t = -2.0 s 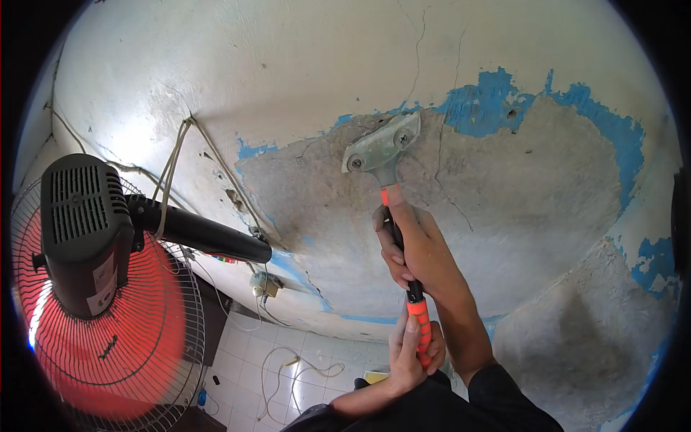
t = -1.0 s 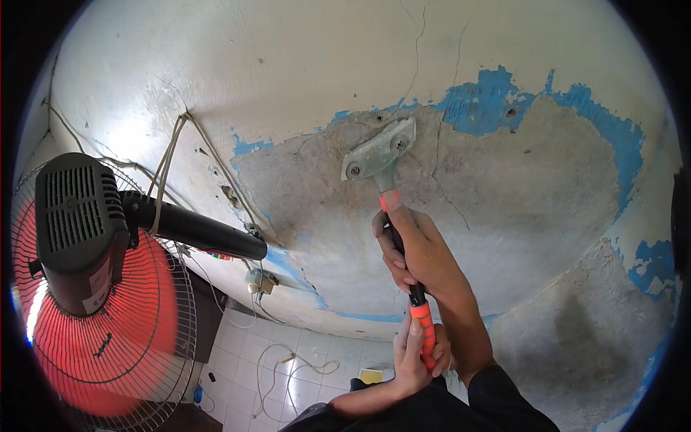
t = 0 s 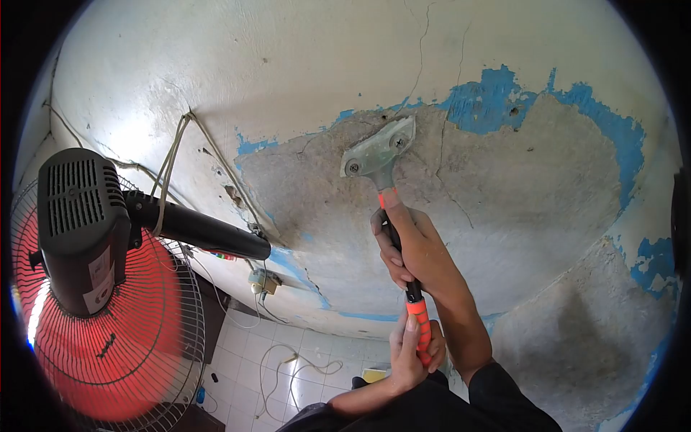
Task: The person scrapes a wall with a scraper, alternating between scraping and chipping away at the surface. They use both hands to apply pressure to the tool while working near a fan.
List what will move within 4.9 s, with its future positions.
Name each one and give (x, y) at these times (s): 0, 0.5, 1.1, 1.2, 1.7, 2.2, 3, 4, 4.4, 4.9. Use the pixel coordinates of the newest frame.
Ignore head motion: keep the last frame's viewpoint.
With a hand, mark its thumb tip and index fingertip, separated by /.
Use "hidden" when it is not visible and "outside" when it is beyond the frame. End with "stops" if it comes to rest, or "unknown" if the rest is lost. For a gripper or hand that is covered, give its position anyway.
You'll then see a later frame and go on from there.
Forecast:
metal scraper with orange and black handle: (388, 199) (384, 194) (371, 193) (371, 194) (374, 194) (373, 191) (368, 184) (356, 188) (347, 178) (364, 171)
left hand: (407, 318)/(427, 315) (395, 313)/(412, 296) (383, 309)/(398, 293) (383, 309)/(397, 294) (384, 309)/(398, 294) (380, 309)/(397, 295) (359, 305)/(383, 294) (337, 308)/(358, 295) (323, 304)/(344, 288) (329, 296)/(343, 273)

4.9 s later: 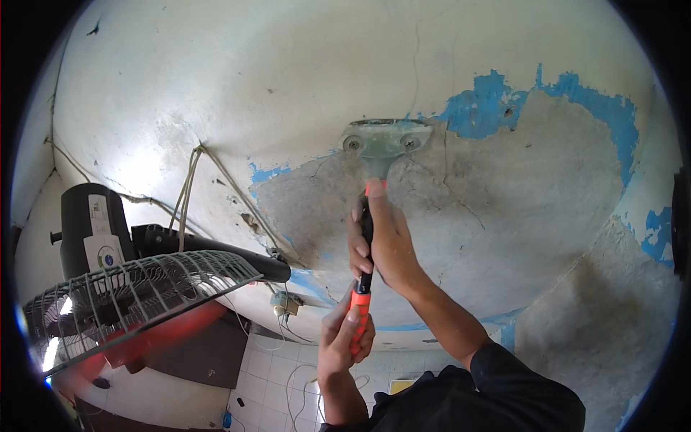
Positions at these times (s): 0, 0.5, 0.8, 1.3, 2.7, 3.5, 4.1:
metal scraper with orange and black handle: (376, 188) (404, 200) (415, 192) (468, 227) (457, 220) (463, 213) (460, 219)
left hand: (355, 309)/(365, 286) (380, 305)/(386, 284) (402, 305)/(411, 292) (445, 324)/(452, 309) (448, 327)/(462, 347) (458, 324)/(474, 343) (453, 326)/(467, 343)
right hand: (380, 186)/(359, 223) (413, 187)/(389, 225) (427, 186)/(406, 225) (482, 237)/(454, 257) (474, 214)/(463, 249) (480, 209)/(471, 243) (476, 213)/(466, 248)

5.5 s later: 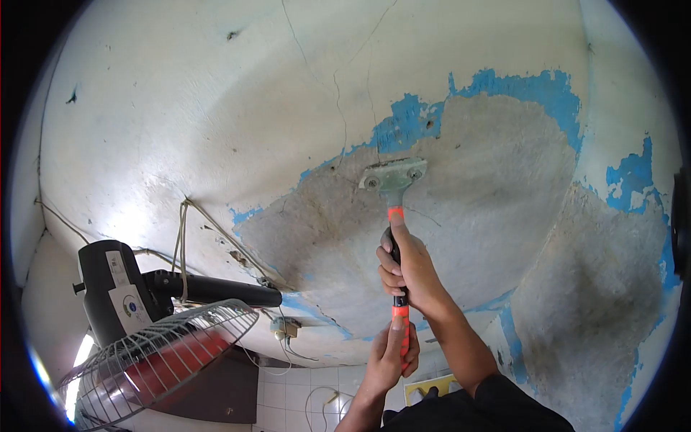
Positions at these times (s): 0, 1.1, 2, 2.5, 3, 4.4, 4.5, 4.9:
metal scraper with orange and black handle: (395, 215) (381, 218) (377, 206) (380, 202) (387, 210) (389, 202) (390, 210) (383, 203)
left hand: (395, 317)/(415, 335) (379, 315)/(401, 334) (364, 310)/(384, 333) (375, 309)/(396, 330) (393, 314)/(416, 330) (407, 302)/(432, 316) (407, 304)/(432, 318) (400, 305)/(424, 320)

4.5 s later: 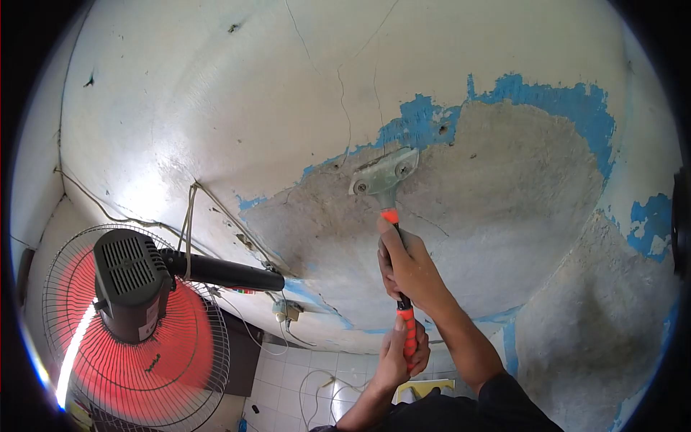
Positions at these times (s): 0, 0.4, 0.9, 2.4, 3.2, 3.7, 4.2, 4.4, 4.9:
metal scraper with orange and black handle: (390, 217) (383, 209) (379, 210) (359, 212) (348, 219) (344, 220) stops
left hand: (394, 316)/(419, 334) (387, 315)/(410, 334) (381, 317)/(406, 339) (353, 312)/(378, 337) (346, 318)/(372, 338) stops
right hand: (382, 220)/(391, 259) (378, 219)/(386, 259) (371, 216)/(376, 254) (346, 219)/(350, 250) (337, 226)/(343, 257) (330, 230)/(339, 260) stops

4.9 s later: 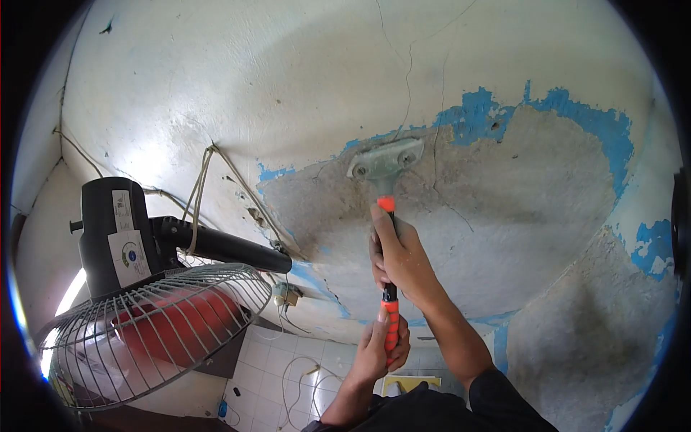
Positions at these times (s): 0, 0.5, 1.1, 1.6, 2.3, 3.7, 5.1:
metal scraper with orange and black handle: (385, 204) (379, 197) (376, 200) (369, 202) (375, 204) (390, 197) (411, 194)
left hand: (378, 308)/(403, 330) (374, 307)/(399, 329) (363, 307)/(390, 331) (367, 305)/(391, 327) (369, 306)/(393, 328) (373, 304)/(396, 333) (387, 300)/(407, 330)
right hand: (376, 209)/(379, 243) (370, 206)/(374, 242) (365, 209)/(369, 244) (359, 208)/(367, 245) (363, 210)/(369, 244) (379, 205)/(381, 242) (397, 200)/(397, 233)

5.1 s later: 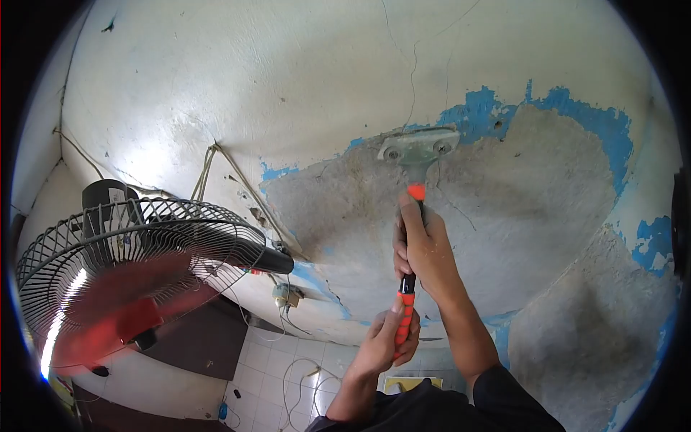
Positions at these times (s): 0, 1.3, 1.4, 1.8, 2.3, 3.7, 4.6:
metal scraper with orange and black handle: (416, 192) (453, 213) (454, 206) (454, 209) (451, 203) (331, 222) (334, 214)
left hand: (393, 299)/(412, 329) (426, 309)/(438, 338) (427, 306)/(440, 338) (425, 308)/(440, 342) (418, 299)/(434, 330) (331, 306)/(352, 318) (315, 298)/(333, 315)
right hand: (403, 198)/(402, 230) (455, 236)/(438, 263) (456, 230)/(439, 258) (458, 230)/(440, 259) (450, 222)/(434, 252) (323, 241)/(326, 264) (319, 237)/(319, 259)

